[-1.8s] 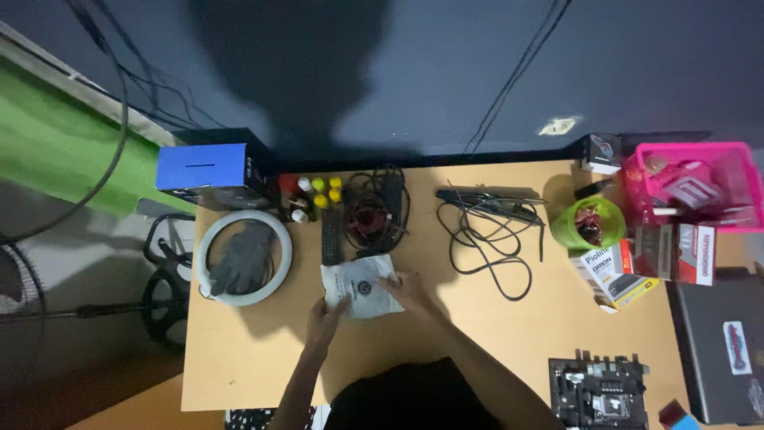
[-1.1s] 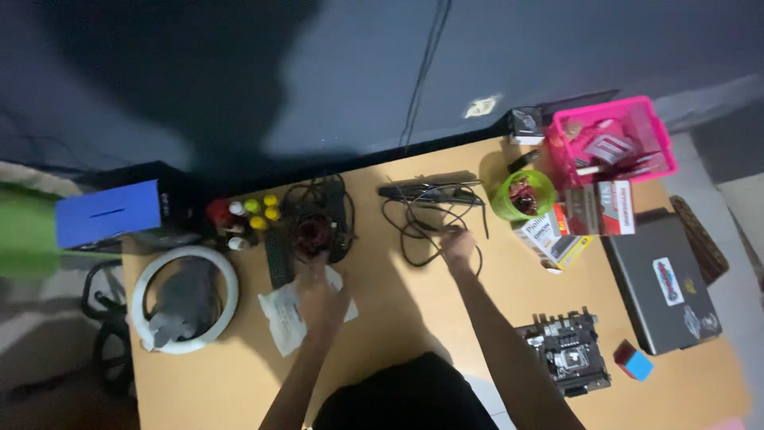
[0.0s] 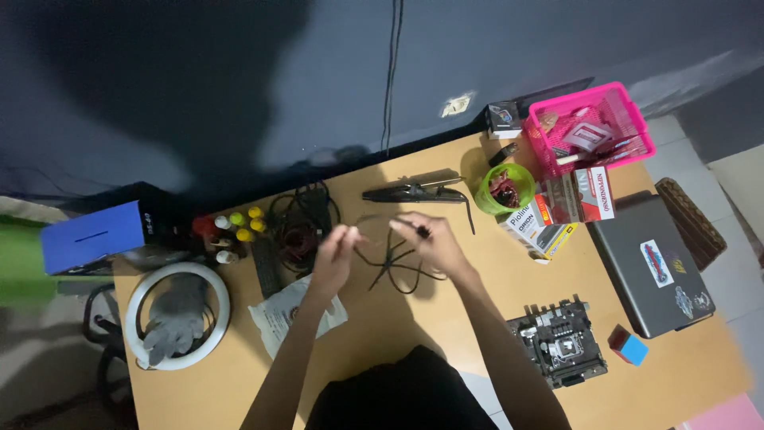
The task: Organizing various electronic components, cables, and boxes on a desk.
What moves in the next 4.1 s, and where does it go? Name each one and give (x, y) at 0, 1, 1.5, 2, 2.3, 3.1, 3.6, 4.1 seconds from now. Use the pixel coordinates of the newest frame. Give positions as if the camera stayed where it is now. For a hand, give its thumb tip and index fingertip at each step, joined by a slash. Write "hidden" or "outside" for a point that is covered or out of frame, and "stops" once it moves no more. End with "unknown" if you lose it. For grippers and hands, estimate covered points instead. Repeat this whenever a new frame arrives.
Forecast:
long black cable: (396, 253) (352, 292) (353, 312) (359, 308) (343, 347) (346, 328) (339, 323) (330, 324)
left hand: (357, 234)/(362, 243) (329, 261)/(325, 290) (325, 247)/(333, 222) (319, 267)/(354, 269) (267, 237)/(289, 242) (326, 256)/(352, 247) (310, 261)/(342, 238) (270, 242)/(314, 222)
right hand: (397, 229)/(393, 219) (361, 244)/(352, 240) (437, 202)/(426, 214) (392, 236)/(392, 220) (381, 253)/(377, 255) (351, 273)/(340, 261) (345, 279)/(345, 285) (339, 294)/(326, 275)

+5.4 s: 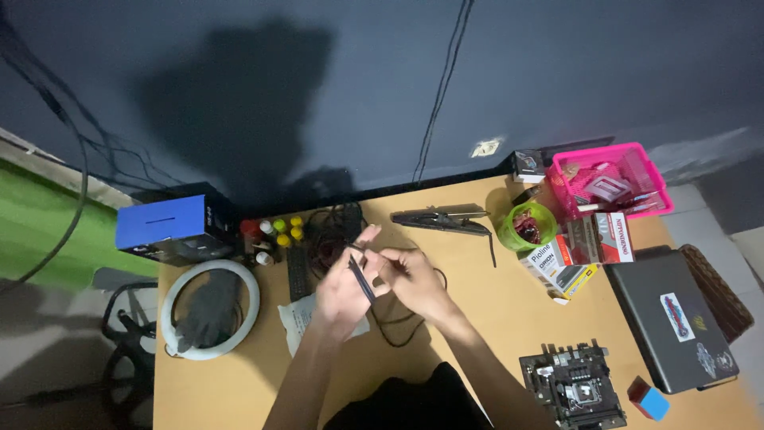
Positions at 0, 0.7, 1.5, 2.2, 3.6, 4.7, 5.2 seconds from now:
long black cable: (375, 289) (333, 293) (342, 285) (373, 295) (323, 303) (337, 281) (375, 292)
left hand: (345, 250)/(377, 229) (241, 281)/(263, 249) (294, 246)/(298, 236) (368, 259)/(386, 262) (271, 272)/(311, 258) (296, 252)/(304, 233) (368, 283)/(392, 291)
right hand: (374, 261)/(362, 263) (392, 281)/(408, 300) (368, 293)/(375, 313) (388, 245)/(382, 270) (404, 257)/(428, 278) (377, 295)/(397, 324) (382, 255)/(410, 268)

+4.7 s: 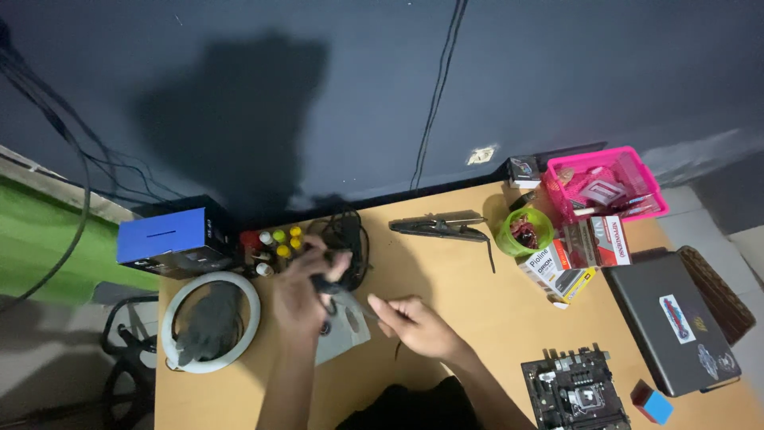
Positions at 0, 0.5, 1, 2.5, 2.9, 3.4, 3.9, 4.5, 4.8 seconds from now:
long black cable: (334, 290) (372, 301) (385, 312) (363, 291) (372, 288) (360, 281) (376, 282) (389, 282) (388, 283)
left hand: (294, 262)/(302, 243) (365, 292)/(390, 301) (394, 300)/(418, 295) (345, 254)/(333, 292) (351, 251)/(363, 283) (325, 243)/(344, 263) (351, 245)/(371, 266) (362, 252)/(380, 275) (362, 254)/(374, 282)
right hand: (374, 305)/(395, 333) (379, 264)/(407, 277) (378, 259)/(392, 269) (400, 263)/(374, 276) (405, 256)/(381, 271) (390, 281)/(376, 276) (390, 287)/(373, 275) (387, 279)/(400, 248) (388, 282)/(386, 270)

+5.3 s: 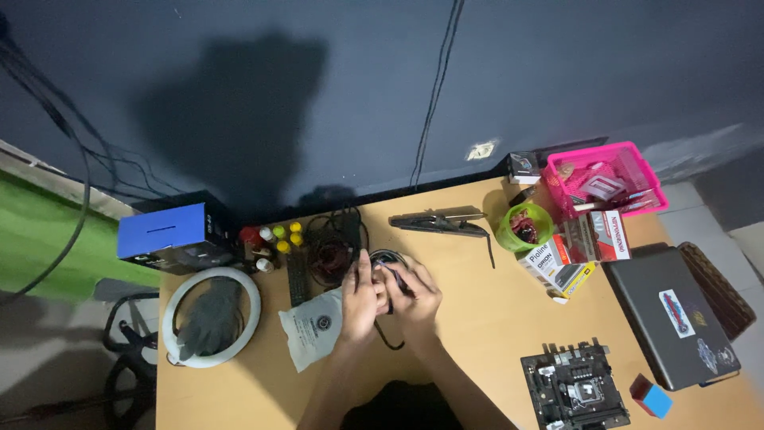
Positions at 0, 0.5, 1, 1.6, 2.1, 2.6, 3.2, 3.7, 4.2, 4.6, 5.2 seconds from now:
long black cable: (387, 281) (384, 291) (373, 287) (379, 286) (382, 290) (386, 289) (380, 282) (337, 271) (336, 257) stops
left hand: (361, 255)/(374, 280) (368, 259)/(377, 279) (360, 253)/(367, 280) (375, 261)/(375, 277) (373, 256)/(370, 277) (365, 257)/(371, 279) (360, 264)/(376, 269) (325, 256)/(336, 256) (326, 253)/(306, 236) (336, 250)/(309, 239) (433, 225)/(429, 222)
right hand: (386, 272)/(390, 261) (429, 239)/(428, 231) (410, 253)/(439, 215) (407, 269)/(391, 268) (396, 297)/(392, 292) (384, 276)/(379, 262) (359, 300)/(363, 282) (357, 267)/(350, 266) (346, 252)/(347, 245) (357, 247)/(361, 243) (463, 233)/(464, 229)

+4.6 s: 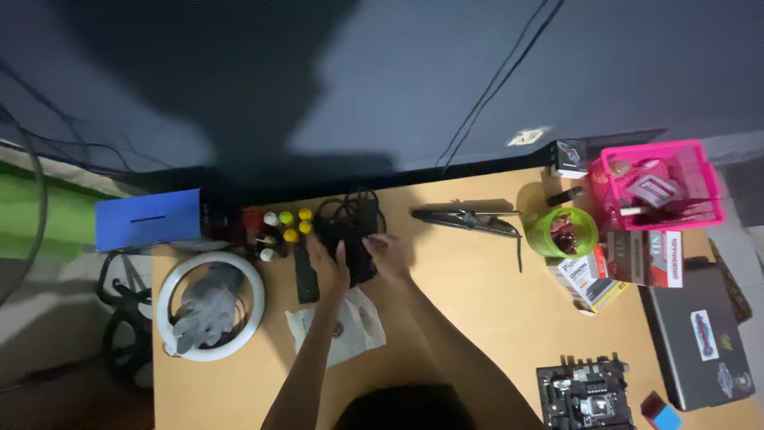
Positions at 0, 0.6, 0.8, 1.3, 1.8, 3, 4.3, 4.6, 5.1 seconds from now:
thin black strap: (519, 247) (519, 247) (519, 247) (519, 247) (519, 247) (519, 244) (341, 256) (337, 253) hidden
left hand: (343, 244)/(315, 230) (452, 225)/(448, 220) (452, 229)/(446, 227) (416, 220)/(407, 213) (323, 252)/(322, 248) (488, 263)/(486, 260) (318, 258)/(316, 254) (312, 255)/(309, 253) (414, 229)/(409, 211)
right hand: (366, 240)/(370, 236) (482, 232)/(483, 227) (473, 228)/(477, 230) (435, 239)/(431, 233) (345, 253)/(345, 251) (519, 262)/(522, 260) (360, 251)/(363, 251) (365, 243)/(373, 244) (466, 229)/(474, 208)

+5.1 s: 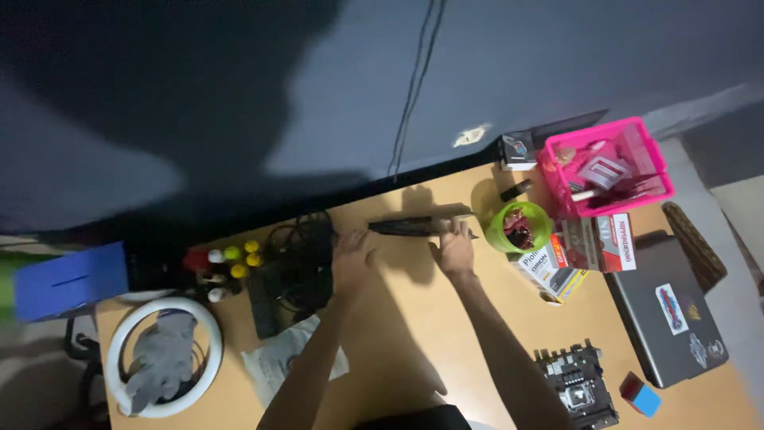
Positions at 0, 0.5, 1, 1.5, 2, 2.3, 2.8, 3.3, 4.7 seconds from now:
white plastic pouch with round logo: (290, 364) (290, 364) (290, 364) (290, 364) (290, 364) (301, 350) (302, 360) (386, 246) (376, 213)
black folded tripod rods: (419, 226) (427, 227) (368, 246) (365, 250) (356, 256) stops
left hand: (373, 247)/(366, 230) (394, 237)/(396, 215) (356, 223)/(362, 219) (357, 226)/(359, 217) (286, 297)/(276, 283) (266, 349)/(254, 351) (286, 352)/(270, 343) (375, 250)/(354, 233) (388, 221)/(358, 197)
right hand: (429, 239)/(434, 218) (442, 237)/(440, 210) (363, 268)/(377, 243) (352, 278)/(380, 255) (350, 294)/(367, 291) (307, 341)/(329, 325) (320, 340)/(337, 346) (403, 233)/(408, 233) (473, 215)/(457, 223)

